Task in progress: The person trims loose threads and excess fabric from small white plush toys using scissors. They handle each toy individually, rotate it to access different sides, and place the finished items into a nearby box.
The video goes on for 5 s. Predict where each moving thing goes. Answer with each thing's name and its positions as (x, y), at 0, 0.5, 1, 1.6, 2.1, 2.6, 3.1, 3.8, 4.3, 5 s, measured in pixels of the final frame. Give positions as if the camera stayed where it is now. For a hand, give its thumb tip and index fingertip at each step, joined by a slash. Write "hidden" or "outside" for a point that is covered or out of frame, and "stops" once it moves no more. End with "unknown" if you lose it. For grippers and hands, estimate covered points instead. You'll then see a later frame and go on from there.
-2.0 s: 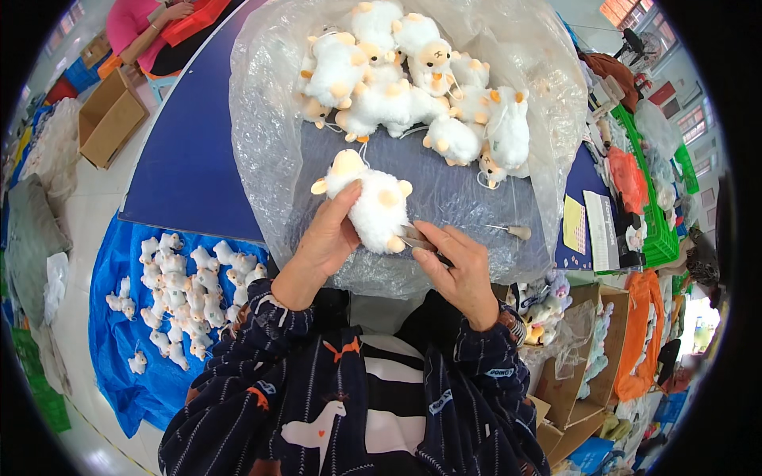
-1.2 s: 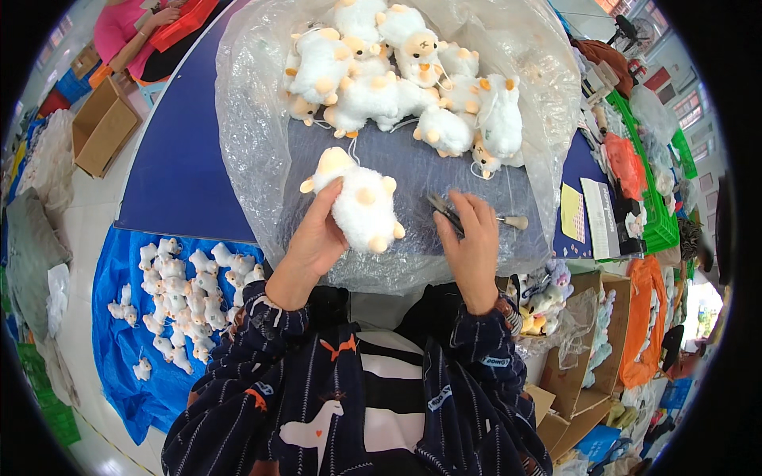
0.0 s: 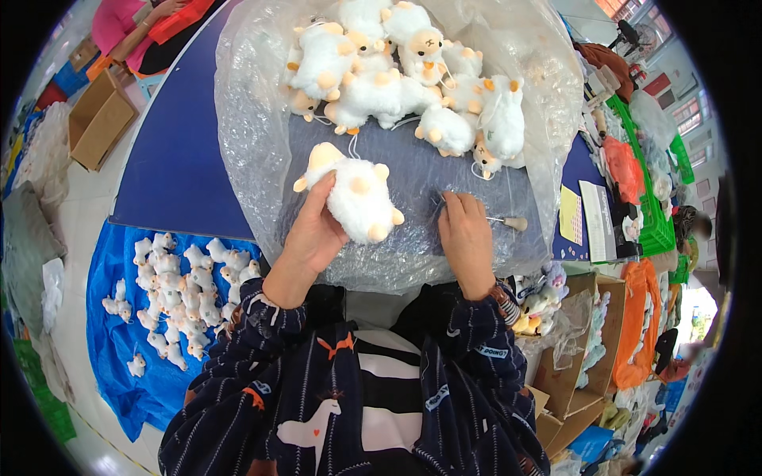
white plush sheep toy: (502, 118) (502, 118) (502, 118) (502, 118) (502, 118) (502, 118) (502, 118) (504, 117) (377, 201) (387, 220)
small dark thread snips: (450, 208) (425, 228) (421, 228) (455, 202) stops
right hand: (448, 211)/(451, 194) (417, 230)/(426, 204) (413, 230)/(421, 209) (448, 200)/(461, 184) (385, 239)/(394, 214) (381, 246)/(410, 204) (380, 249)/(389, 238) (506, 151)/(517, 136) (422, 224)/(411, 205) (419, 211)/(415, 201)

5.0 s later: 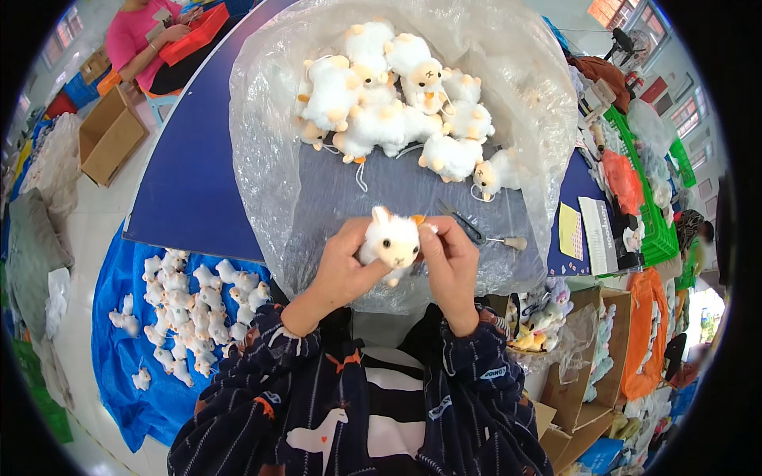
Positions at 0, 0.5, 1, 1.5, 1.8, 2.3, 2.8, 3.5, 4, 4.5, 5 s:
white plush sheep toy: (392, 243) (371, 219) (375, 212) (373, 216) (392, 232) (441, 244) (633, 450) hidden hidden hidden hidden
white plush sheep toy: (451, 157) (451, 157) (451, 157) (451, 157) (451, 157) (451, 157) (451, 157) (451, 157) (391, 207) (389, 211) (374, 219)
left hand: (389, 254)/(383, 224) (373, 219)/(374, 206) (372, 208)/(372, 197) (369, 206)/(369, 197) (357, 220)/(379, 215) (395, 223)/(405, 210) (415, 225)/(421, 198) (402, 292)/(407, 264) (374, 239)/(369, 202) (366, 242)/(373, 213) (376, 225)/(374, 208)
right hand: (422, 234)/(418, 224) (395, 260)/(399, 243) (388, 262)/(394, 249) (413, 252)/(417, 233) (414, 269)/(415, 253) (466, 291)/(465, 246) (619, 416)/(633, 407) (456, 200)/(468, 175) (416, 226)/(408, 185) (399, 252)/(411, 210) (388, 261)/(394, 249)

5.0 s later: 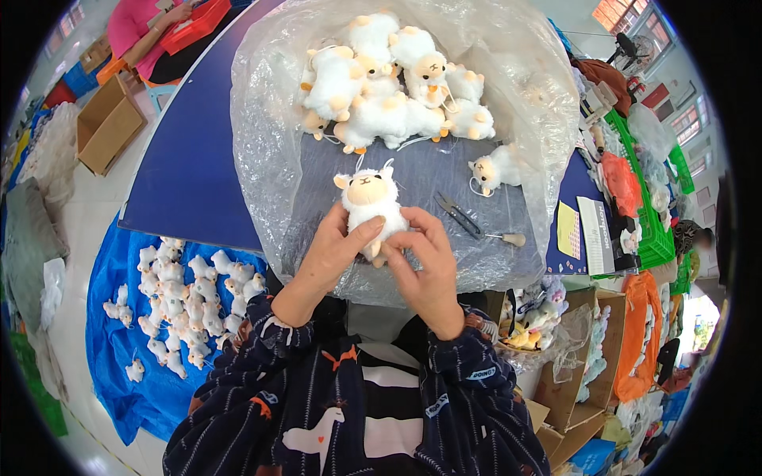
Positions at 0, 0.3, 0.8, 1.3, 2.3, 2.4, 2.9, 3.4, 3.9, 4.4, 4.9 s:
white plush sheep toy: (374, 211) (380, 217) (381, 221) (398, 235) (388, 245) (387, 243) (387, 233) (386, 234) (383, 227) stops
small dark thread snips: (460, 217) (460, 217) (460, 217) (460, 217) (460, 217) (460, 217) (462, 207) (418, 236) (443, 225) (419, 256) (411, 262)
left hand: (377, 217)/(374, 199) (383, 215)/(379, 201) (384, 209)/(382, 197) (394, 255)/(392, 217) (392, 257)/(390, 223) (390, 253)/(387, 222) (379, 231)/(385, 212) (383, 234)/(385, 213) (370, 208)/(381, 201) (362, 195)/(376, 190) unknown
right hand: (388, 254)/(394, 241) (408, 249)/(405, 247) (422, 232)/(416, 240) (404, 265)/(411, 224) (428, 254)/(439, 233) (438, 245)/(450, 227) (457, 215)/(459, 202) (417, 246)/(419, 226) (433, 234)/(433, 217) (416, 268)/(425, 243) (410, 276)/(417, 248)

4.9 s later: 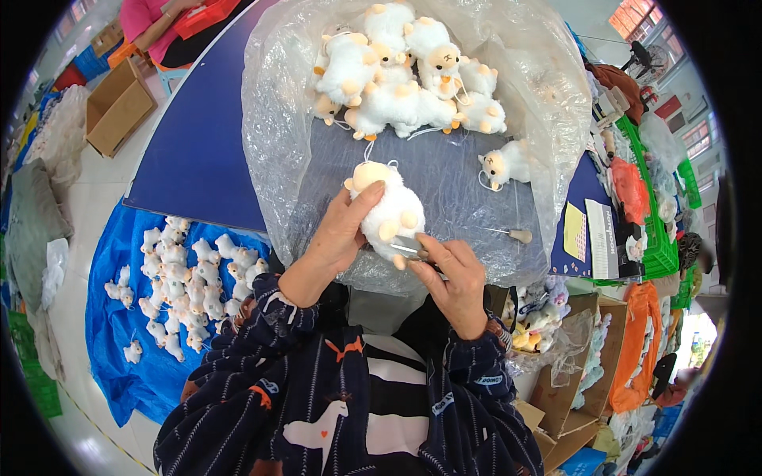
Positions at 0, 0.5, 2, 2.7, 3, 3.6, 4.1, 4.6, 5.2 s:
white plush sheep toy: (387, 212) (390, 214) (389, 214) (434, 235) (479, 245) hidden hidden hidden hidden
white plush sheep toy: (382, 107) (382, 107) (382, 107) (382, 107) (382, 107) (382, 124) (399, 208) (401, 225) (406, 229)
small dark thread snips: (416, 251) (414, 256) (433, 253) (464, 254) (509, 272) (590, 304) (463, 237) (444, 247) (463, 234)
right hand: (413, 266)/(422, 237) (410, 269)/(418, 239) (434, 267)/(441, 244) (436, 256)/(434, 230) (508, 252)/(492, 245) (601, 300)/(592, 291) (431, 239)/(443, 209) (415, 248)/(422, 233) (430, 233)/(433, 214)

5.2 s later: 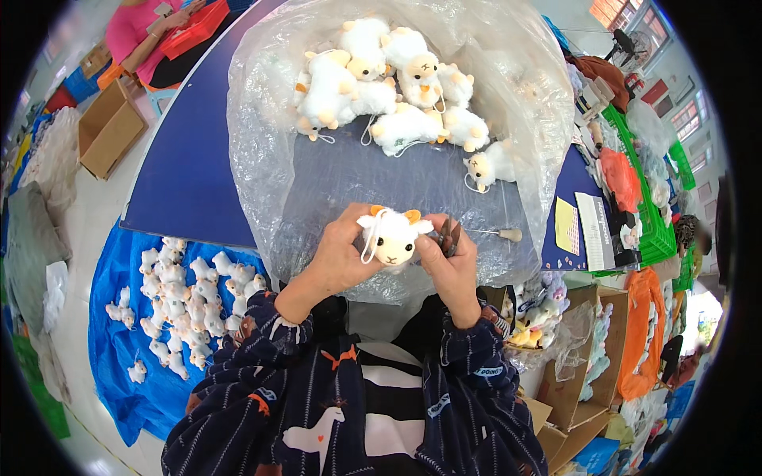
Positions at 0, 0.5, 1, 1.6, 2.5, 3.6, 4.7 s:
white plush sheep toy: (393, 237) (405, 222) (397, 219) (399, 217) (394, 214) (385, 201) (388, 203)
small dark thread snips: (449, 238) (444, 234) (446, 198) (434, 235) hidden (407, 242) (415, 247)
left hand: (393, 253)/(387, 218) (411, 249)/(402, 206) (406, 257)/(388, 196) (400, 254)/(383, 199) (399, 240)/(377, 196) (379, 220)/(386, 197) (377, 226)/(389, 199)
right hand: (416, 239)/(419, 220) (407, 236)/(422, 199) (422, 200)/(417, 192) (411, 228)/(417, 219) (424, 234)/(434, 217) (398, 245)/(407, 235) (395, 256)/(409, 236)

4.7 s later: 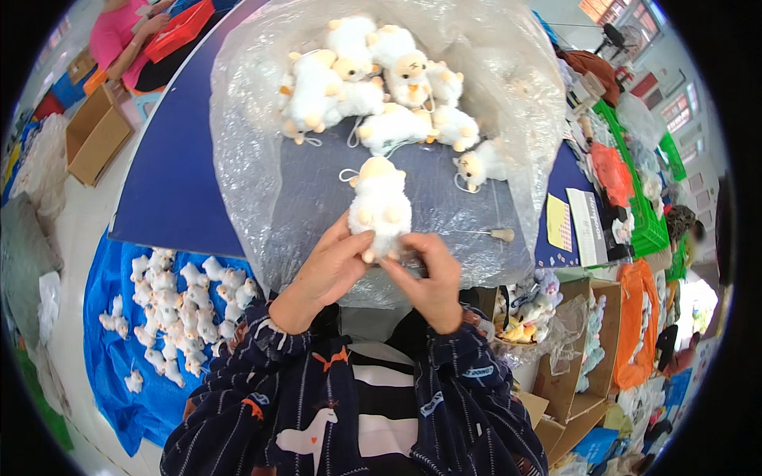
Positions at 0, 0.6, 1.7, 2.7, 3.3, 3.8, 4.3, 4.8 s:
white plush sheep toy: (482, 163) (482, 163) (494, 163) (396, 204) (397, 209) (401, 208) (385, 208) (379, 220)
small dark thread snips: (408, 251) (406, 254) (463, 166) (404, 246) (435, 238) (422, 222) (466, 232) (440, 225)
left hand: (370, 231)/(380, 203) (373, 227)/(376, 203) (371, 259)/(385, 234) (401, 232)/(385, 192) (402, 230)/(387, 191) (406, 230)/(388, 194) (384, 226)/(380, 192) (385, 232)/(381, 207)
right hand: (388, 261)/(402, 241) (389, 259)/(400, 249) (463, 173)/(476, 166) (403, 239)/(409, 220) (418, 242)/(438, 209) (422, 230)/(433, 206) (442, 230)/(459, 206) (413, 226)/(421, 211)

